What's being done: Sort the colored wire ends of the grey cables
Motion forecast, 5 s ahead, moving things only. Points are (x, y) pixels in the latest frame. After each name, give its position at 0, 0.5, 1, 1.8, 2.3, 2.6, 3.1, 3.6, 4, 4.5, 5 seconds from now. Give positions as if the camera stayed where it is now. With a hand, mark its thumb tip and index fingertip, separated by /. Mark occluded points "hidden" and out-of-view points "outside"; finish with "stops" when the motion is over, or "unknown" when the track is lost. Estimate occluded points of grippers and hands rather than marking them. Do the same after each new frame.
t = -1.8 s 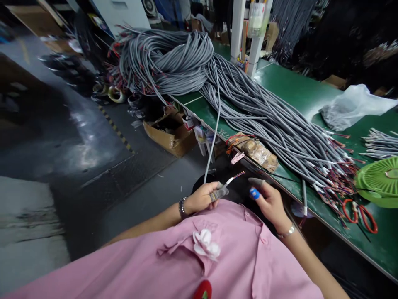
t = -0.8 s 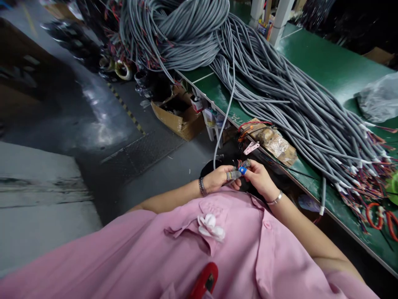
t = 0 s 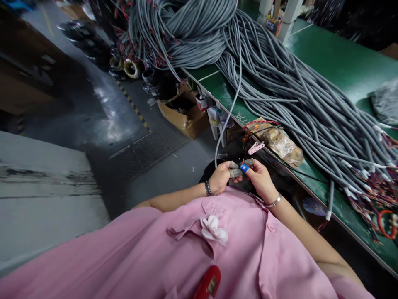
grey cable with colored wire ends: (225, 127) (225, 125) (226, 124) (228, 123) (227, 123) (228, 122) (232, 111) (231, 113) (231, 113) (231, 116) (235, 118)
left hand: (242, 170)/(237, 171) (243, 168)/(238, 170) (239, 166)/(235, 166) (245, 169)/(240, 170) (240, 167)/(236, 168) (240, 169)/(235, 168) (240, 160)/(241, 159) (242, 160)/(243, 160) (240, 159)/(241, 160) (240, 159)/(239, 161) (242, 164)/(239, 164)
right hand: (243, 166)/(244, 166) (242, 166)/(244, 166) (252, 161)/(250, 163) (247, 166)/(249, 167) (244, 172)/(245, 171) (263, 162)/(255, 164) (265, 145)/(255, 149) (265, 144)/(256, 147) (268, 145)/(252, 150) (274, 156)/(258, 159) (280, 172)/(267, 173)

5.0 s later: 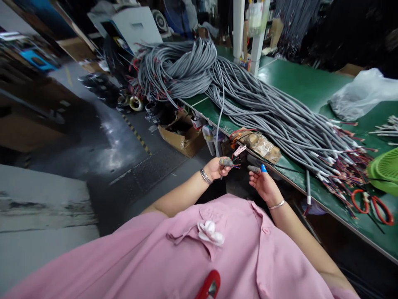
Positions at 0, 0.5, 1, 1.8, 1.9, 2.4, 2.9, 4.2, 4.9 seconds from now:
right hand: (262, 166)/(252, 169) (255, 165)/(248, 169) (253, 159)/(245, 164) (244, 143)/(239, 149) (243, 143)/(239, 149) (247, 143)/(237, 151) (245, 145)/(240, 150) stops

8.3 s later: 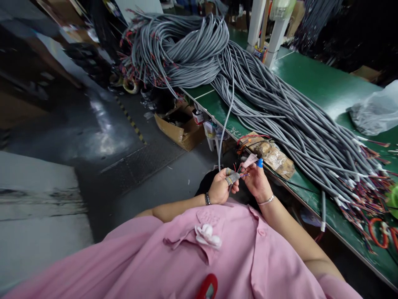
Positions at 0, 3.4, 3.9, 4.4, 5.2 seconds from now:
grey cable with colored wire ends: (223, 131) (218, 128) (218, 127) (217, 137) (220, 138)
left hand: (238, 174)/(233, 177) (228, 185)/(233, 186) (230, 186)/(234, 186) (227, 175)/(224, 178) (238, 188)/(235, 189)
right hand: (260, 160)/(249, 164) (239, 172)/(240, 175) unknown

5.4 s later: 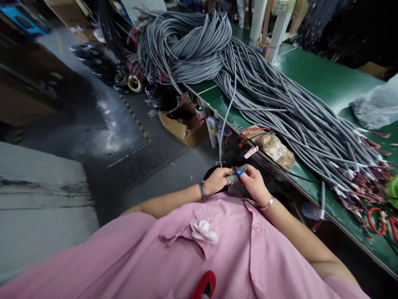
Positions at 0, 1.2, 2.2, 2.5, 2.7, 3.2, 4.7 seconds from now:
left hand: (240, 181)/(237, 182) (228, 167)/(228, 170) (239, 164)/(238, 169) (243, 163)/(241, 167) (243, 164)/(241, 167) (243, 166)/(240, 170) (243, 161)/(240, 165)
right hand: (237, 171)/(240, 173) (234, 166)/(234, 165) (260, 150)/(248, 155) (257, 148)/(249, 154) (255, 148)/(251, 152) (263, 148)/(249, 154) (259, 146)/(250, 153)

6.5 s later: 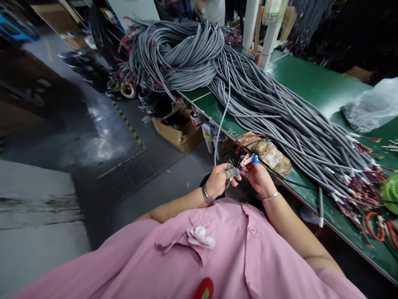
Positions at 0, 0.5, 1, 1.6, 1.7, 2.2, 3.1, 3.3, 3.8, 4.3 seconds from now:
left hand: (238, 171)/(237, 174) (239, 171)/(237, 174) (237, 179)/(235, 181) (241, 189)/(237, 190) (242, 194)/(238, 194) (238, 181)/(235, 184) (232, 175)/(231, 178) (231, 174)/(230, 177) (238, 171)/(236, 174) (240, 174)/(238, 177)
right hand: (255, 156)/(246, 162) (255, 156)/(247, 160) (248, 168)/(242, 175) (239, 178)/(241, 181) (234, 182)/(239, 184) (243, 181)/(242, 183) (237, 176)/(238, 177) (250, 168)/(247, 174) (254, 159)/(245, 164) (254, 156)/(246, 161)

